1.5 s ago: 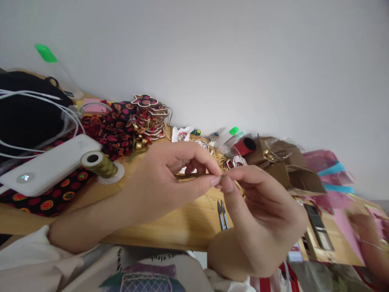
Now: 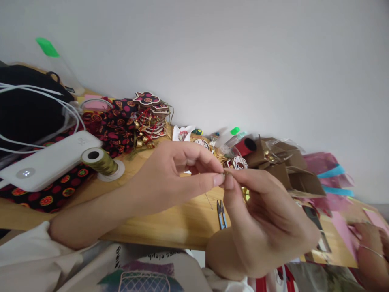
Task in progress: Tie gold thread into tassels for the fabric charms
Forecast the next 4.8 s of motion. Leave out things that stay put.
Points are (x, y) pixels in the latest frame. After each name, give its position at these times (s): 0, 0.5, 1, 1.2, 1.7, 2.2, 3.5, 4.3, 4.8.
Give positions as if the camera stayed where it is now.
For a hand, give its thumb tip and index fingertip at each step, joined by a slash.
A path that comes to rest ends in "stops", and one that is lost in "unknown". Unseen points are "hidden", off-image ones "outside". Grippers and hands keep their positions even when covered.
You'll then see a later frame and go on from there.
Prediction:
gold thread tassel: (225, 173) (227, 175) (226, 173) (225, 173) (224, 173) (224, 178) (225, 183) (224, 183) (221, 175)
left hand: (221, 177)/(225, 178) (224, 181)/(228, 182) (220, 174)/(226, 185) (217, 172)/(223, 183) (215, 173)/(222, 184) (217, 174)/(223, 184) (221, 185)/(217, 197) (219, 186)/(216, 198) (216, 174)/(220, 185)
right hand: (228, 180)/(230, 170) (228, 182)/(234, 175) (229, 180)/(229, 179) (229, 180)/(229, 179) (228, 181)/(228, 177) (244, 178)/(257, 157) (232, 186)/(227, 185) (233, 188)/(227, 190) (235, 187)/(238, 187)

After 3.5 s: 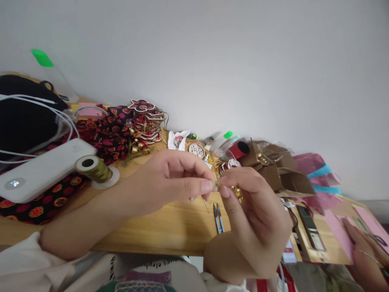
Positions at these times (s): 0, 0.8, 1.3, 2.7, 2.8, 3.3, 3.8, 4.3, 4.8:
gold thread tassel: (216, 185) (215, 185) (212, 178) (220, 186) (221, 186) (222, 191) (221, 193) (218, 198) (218, 199)
left hand: (212, 187)/(208, 198) (211, 189)/(207, 200) (208, 177)/(211, 187) (215, 182)/(219, 192) (215, 182)/(217, 192) (215, 185)/(217, 196) (213, 189)/(219, 200) (214, 195)/(223, 206) (216, 194)/(219, 210)
right hand: (223, 188)/(217, 187) (223, 190)/(216, 191) (226, 189)/(226, 188) (225, 188)/(224, 196) (225, 189)/(224, 197) (224, 191)/(224, 202) (221, 194)/(223, 205) (220, 200)/(224, 209) (218, 204)/(224, 213)

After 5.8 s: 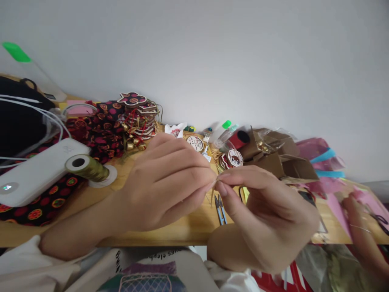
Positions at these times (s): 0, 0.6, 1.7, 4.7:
gold thread tassel: (216, 182) (215, 179) (218, 182) (210, 188)
left hand: (211, 180)/(212, 188) (207, 178)/(216, 182) (212, 180)/(220, 187) (208, 183)/(215, 194)

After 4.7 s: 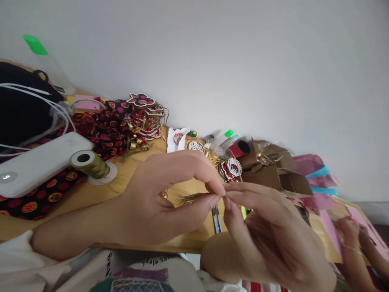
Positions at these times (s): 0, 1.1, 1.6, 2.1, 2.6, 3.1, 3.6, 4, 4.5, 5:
gold thread tassel: (219, 195) (222, 192) (225, 192) (224, 186) (220, 185) (219, 189) (205, 189) (203, 183) (205, 182) (215, 181)
left hand: (216, 190)/(224, 202) (215, 192)/(226, 193) (219, 191)/(229, 197) (218, 183)/(232, 193) (215, 179)/(220, 188) (216, 189)/(227, 199) (214, 186)/(219, 187) (215, 175)/(217, 176) (216, 177)/(220, 177) (218, 181)/(217, 175)

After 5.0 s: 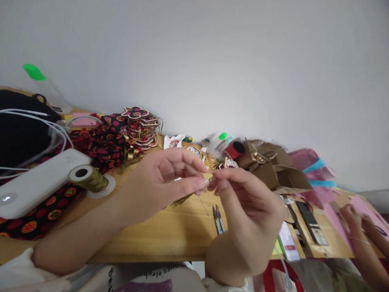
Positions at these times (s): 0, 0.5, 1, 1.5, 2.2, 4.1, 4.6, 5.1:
left hand: (208, 182)/(206, 177) (206, 188)/(207, 185) (204, 185)/(207, 183) (200, 184)/(208, 185) (201, 185)/(202, 191) (196, 183)/(198, 191) (199, 179)/(201, 186) (207, 176)/(210, 184)
right hand: (220, 180)/(215, 175) (213, 187)/(209, 189) (214, 187)/(211, 182) (216, 183)/(214, 186) (221, 186)/(215, 182) unknown

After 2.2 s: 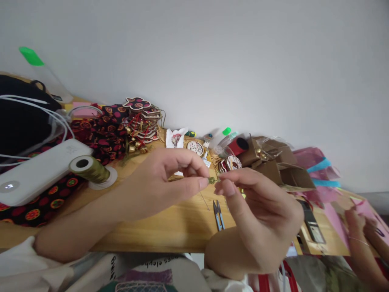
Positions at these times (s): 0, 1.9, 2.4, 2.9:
gold thread tassel: (211, 181) (206, 180) (209, 176) (214, 171)
left hand: (206, 181)/(207, 187) (200, 178)/(203, 187) (204, 174)/(206, 182) (213, 172)/(217, 180)

